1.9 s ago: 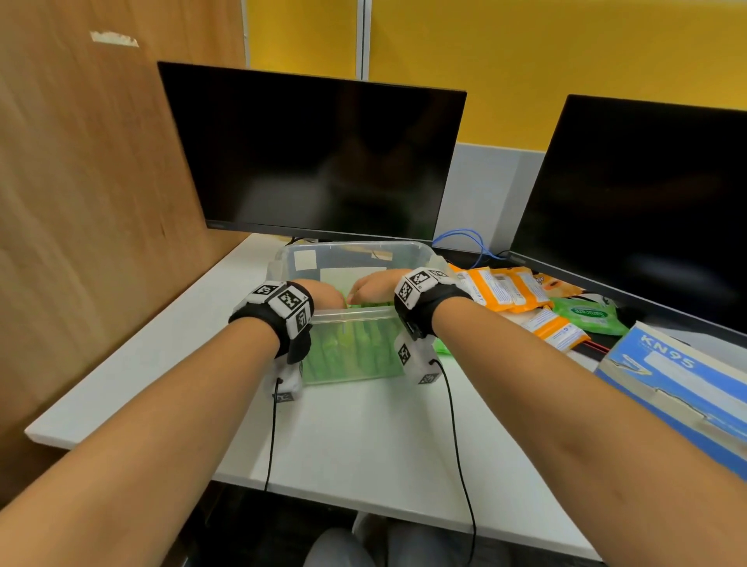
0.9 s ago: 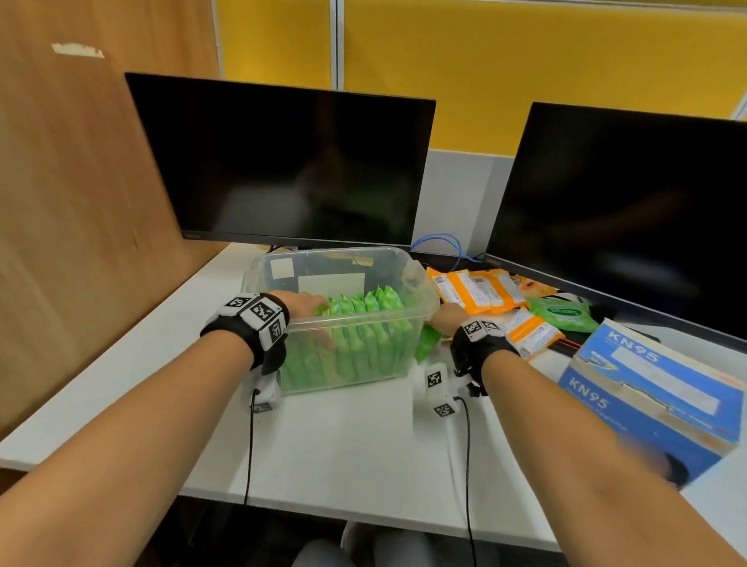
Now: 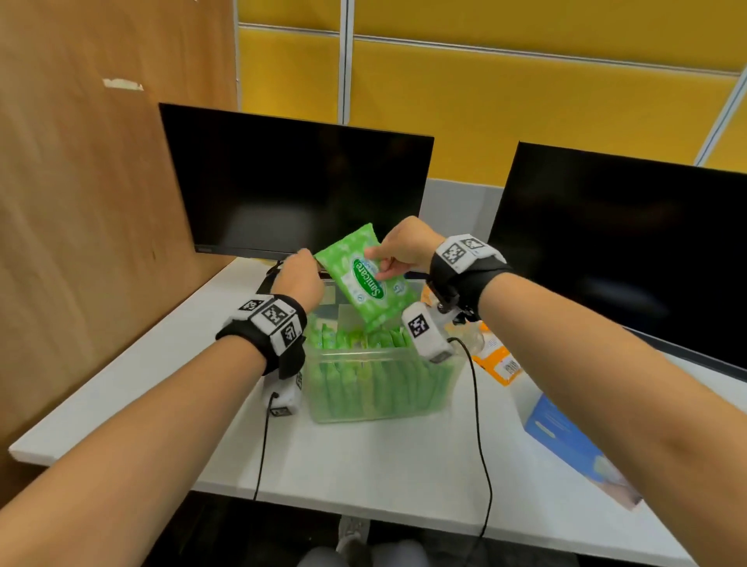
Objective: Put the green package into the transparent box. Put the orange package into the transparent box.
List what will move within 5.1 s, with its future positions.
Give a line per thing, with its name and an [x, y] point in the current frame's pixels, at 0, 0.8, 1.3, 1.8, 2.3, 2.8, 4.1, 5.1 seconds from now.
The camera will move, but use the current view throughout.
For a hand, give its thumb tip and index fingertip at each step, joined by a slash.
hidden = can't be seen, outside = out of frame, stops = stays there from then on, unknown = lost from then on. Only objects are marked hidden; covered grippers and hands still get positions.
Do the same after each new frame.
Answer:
transparent plastic box: [381, 360] [381, 360] [379, 352] [375, 352] [371, 355] [371, 355] [411, 333] [432, 331]
green wipes pack: [366, 278] [352, 327] [361, 325] [361, 325] hidden hidden hidden hidden
green wipes pack: hidden hidden [289, 318] [284, 316] [339, 242] [346, 331] hidden hidden
orange Tender Love pack: [500, 360] [500, 360] [500, 360] [500, 360] [500, 360] [500, 360] [512, 353] [517, 380]
left hand: [309, 277]/[312, 267] [320, 293]/[332, 282] [312, 331]/[290, 319] [277, 316]/[275, 319] [305, 212]/[318, 218] [346, 308]/[344, 286] [450, 340]/[412, 346] [443, 312]/[434, 334]
right hand: [365, 254]/[383, 263] [359, 310]/[368, 323] [441, 299]/[438, 285] [443, 295]/[428, 284] [358, 266]/[366, 220] [347, 336]/[361, 336] [530, 348]/[528, 344] [503, 373]/[513, 360]

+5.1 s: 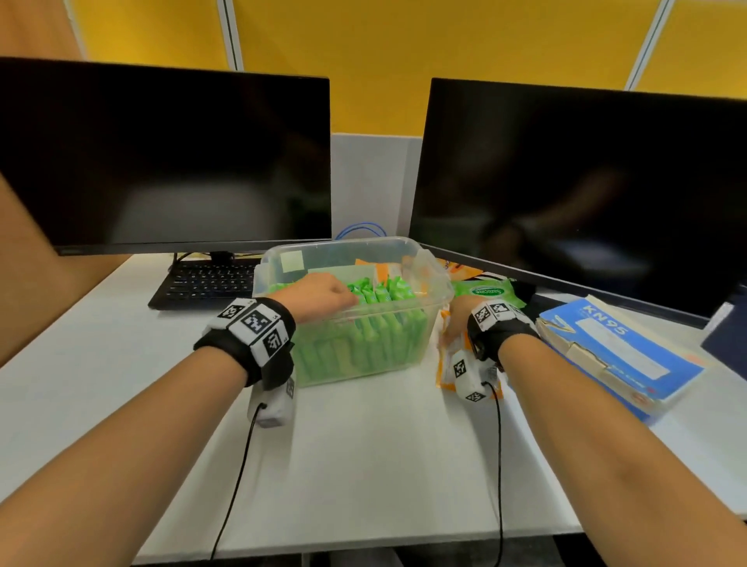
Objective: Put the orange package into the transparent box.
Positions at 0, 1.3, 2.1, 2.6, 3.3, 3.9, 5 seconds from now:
green wipes pack: [489, 292] [489, 292] [496, 293] [499, 293] [390, 204] [329, 283] hidden
orange Tender Love pack: [449, 357] [352, 295] [366, 298] [374, 299] [369, 301] [366, 297] [311, 296]
left hand: [358, 296]/[347, 323] [349, 293]/[333, 295] unknown
right hand: [439, 347]/[451, 330] [350, 306]/[354, 289] unknown

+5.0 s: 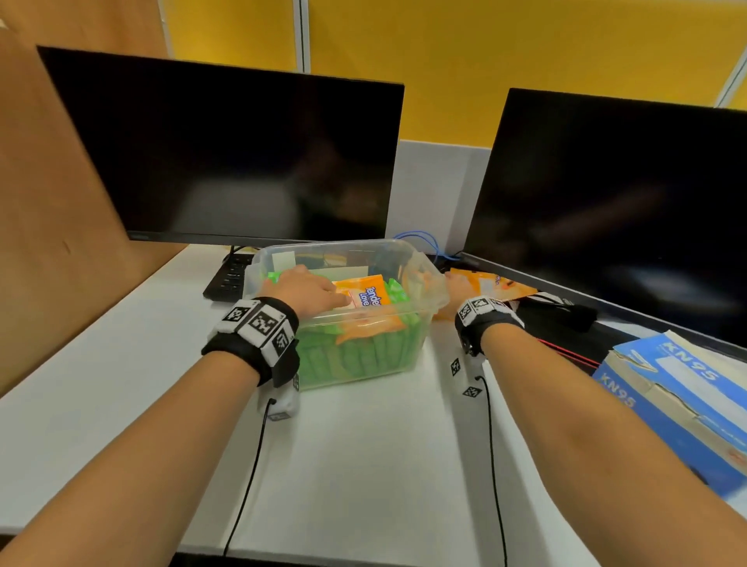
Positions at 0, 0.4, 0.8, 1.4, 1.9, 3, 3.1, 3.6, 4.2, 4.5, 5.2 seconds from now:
orange Tender Love pack: [364, 300] [364, 299] [365, 300] [371, 330] [371, 330] [371, 330] [371, 330] [371, 330] [371, 330] [371, 330] hidden
orange Tender Love pack: [458, 292] [450, 295] [457, 283] [357, 288] [352, 291] [371, 296] [371, 295] [368, 293] [369, 291] [369, 291] hidden
orange Tender Love pack: [488, 288] [488, 288] [488, 288] [488, 288] [488, 288] hidden hidden [459, 318] [464, 363] [469, 355] [345, 279]
left hand: [350, 297]/[338, 288] [336, 301]/[335, 302] [339, 301]/[341, 295] [336, 293]/[342, 275] [346, 314]/[344, 278] [366, 305]/[352, 278] [370, 304]/[352, 278] [361, 302]/[350, 277] [360, 301]/[351, 276] [360, 300]/[351, 275] [328, 237]/[332, 248]
right hand: [423, 298]/[431, 284] [442, 338]/[437, 293] [457, 287]/[463, 284] [373, 288]/[373, 284] [357, 300]/[363, 288] [441, 305]/[445, 278] [447, 303]/[445, 276] [441, 299]/[447, 304] [436, 377]/[452, 331] [447, 343]/[468, 312] [349, 262]/[375, 237]

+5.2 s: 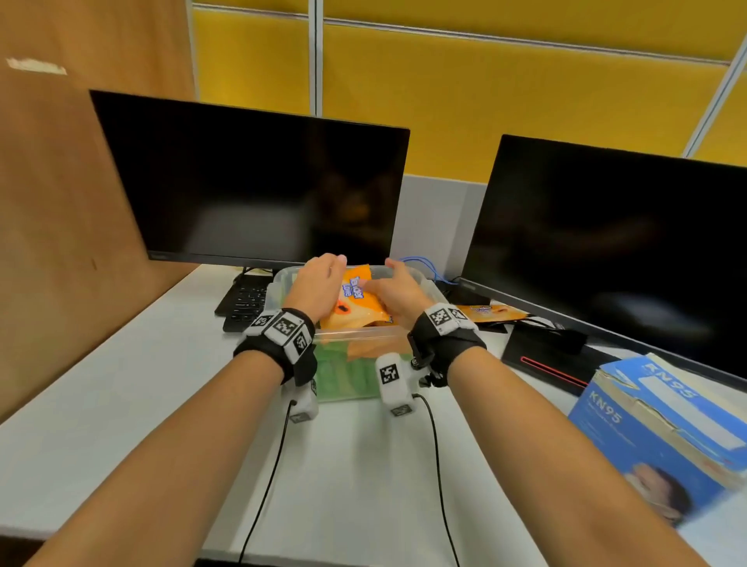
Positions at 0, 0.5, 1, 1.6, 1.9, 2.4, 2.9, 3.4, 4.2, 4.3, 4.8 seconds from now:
transparent plastic box: [350, 339] [350, 339] [355, 335] [316, 333] stops
orange Tender Love pack: hidden hidden [388, 313] [355, 319] stops
orange Tender Love pack: [354, 300] [344, 305] [340, 300] [302, 314] stops
orange Tender Love pack: [445, 352] [445, 352] [445, 352] [445, 352] [449, 356] [445, 344] [440, 345] [434, 343] [445, 381] [446, 390] [446, 426]
orange Tender Love pack: [493, 312] [493, 312] [493, 312] [493, 312] [493, 312] [484, 312] [473, 306] [469, 306] [460, 319] [468, 331] [457, 393]
left hand: [341, 261]/[343, 272] [355, 315]/[362, 293] [382, 310]/[377, 323] [462, 331]/[478, 318] [454, 385]/[452, 349] [438, 348]/[436, 343] [442, 347]/[438, 354] [441, 351]/[436, 351] [452, 387]/[458, 392] [440, 394]/[451, 400] [450, 401]/[444, 405]
right hand: [359, 285]/[382, 262] [363, 298]/[362, 297] [427, 290]/[439, 287] [472, 330]/[461, 332] [478, 344]/[487, 329] [466, 312]/[462, 312] [448, 310]/[454, 313] [438, 305]/[442, 310] [497, 287]/[478, 299] [513, 297]/[495, 310] [473, 421]/[487, 423]

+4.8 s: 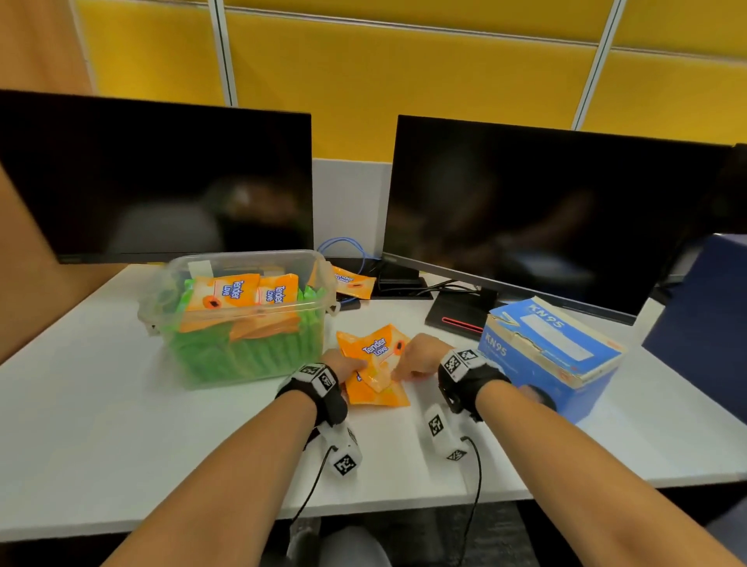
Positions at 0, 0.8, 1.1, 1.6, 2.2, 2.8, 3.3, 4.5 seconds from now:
orange Tender Love pack: [376, 386] [371, 369] [379, 376] [352, 409] [363, 395] [375, 355] [375, 340] [322, 219]
orange Tender Love pack: [375, 352] [358, 329] [372, 343] [345, 374] [365, 388] [375, 354] [374, 340] [319, 215]
orange Tender Love pack: [348, 282] [352, 275] [371, 268] [369, 378] [371, 376] [375, 349] [377, 337] [326, 215]
left hand: [371, 360]/[366, 365] [339, 343]/[343, 348] [357, 354]/[360, 360] [324, 382]/[329, 381] [358, 389]/[362, 358] [354, 352]/[358, 349] [346, 346]/[349, 326] [269, 303]/[246, 315]
right hand: [391, 375]/[405, 375] [367, 276]/[370, 284] [399, 267]/[395, 266] [402, 370]/[405, 367] [372, 377]/[385, 342] [391, 371]/[387, 341] [390, 346]/[402, 317] [334, 225]/[343, 218]

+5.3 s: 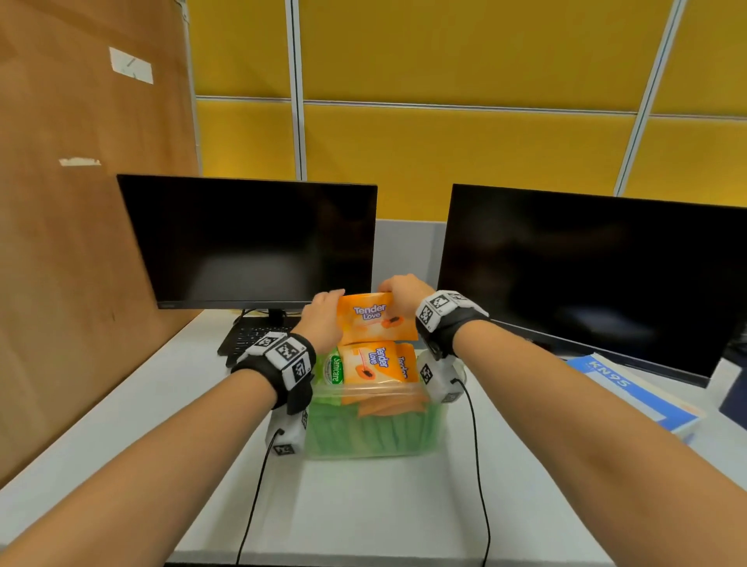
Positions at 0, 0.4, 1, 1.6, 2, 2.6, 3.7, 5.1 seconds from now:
orange Tender Love pack: [376, 319] [371, 326] [367, 334] [360, 331] [366, 291] [349, 317] [359, 315] [365, 360]
orange Tender Love pack: [376, 317] [371, 324] [367, 332] [360, 328] [369, 289] [371, 318] [372, 320] [379, 355]
orange Tender Love pack: [376, 316] [371, 323] [367, 331] [361, 327] [370, 289] [395, 317] [403, 313] [392, 346]
left hand: [341, 325]/[340, 287] [343, 343]/[345, 300] [352, 339]/[358, 305] [380, 359]/[379, 348] [370, 335]/[369, 338] [362, 323]/[354, 313] [339, 303]/[339, 313] [361, 351]/[360, 335]
right hand: [386, 323]/[380, 307] [377, 328]/[375, 318] [391, 329]/[371, 308] [380, 337]/[386, 331] [378, 298]/[386, 293] [385, 330]/[389, 323] [393, 321]/[385, 313] [397, 354]/[417, 320]

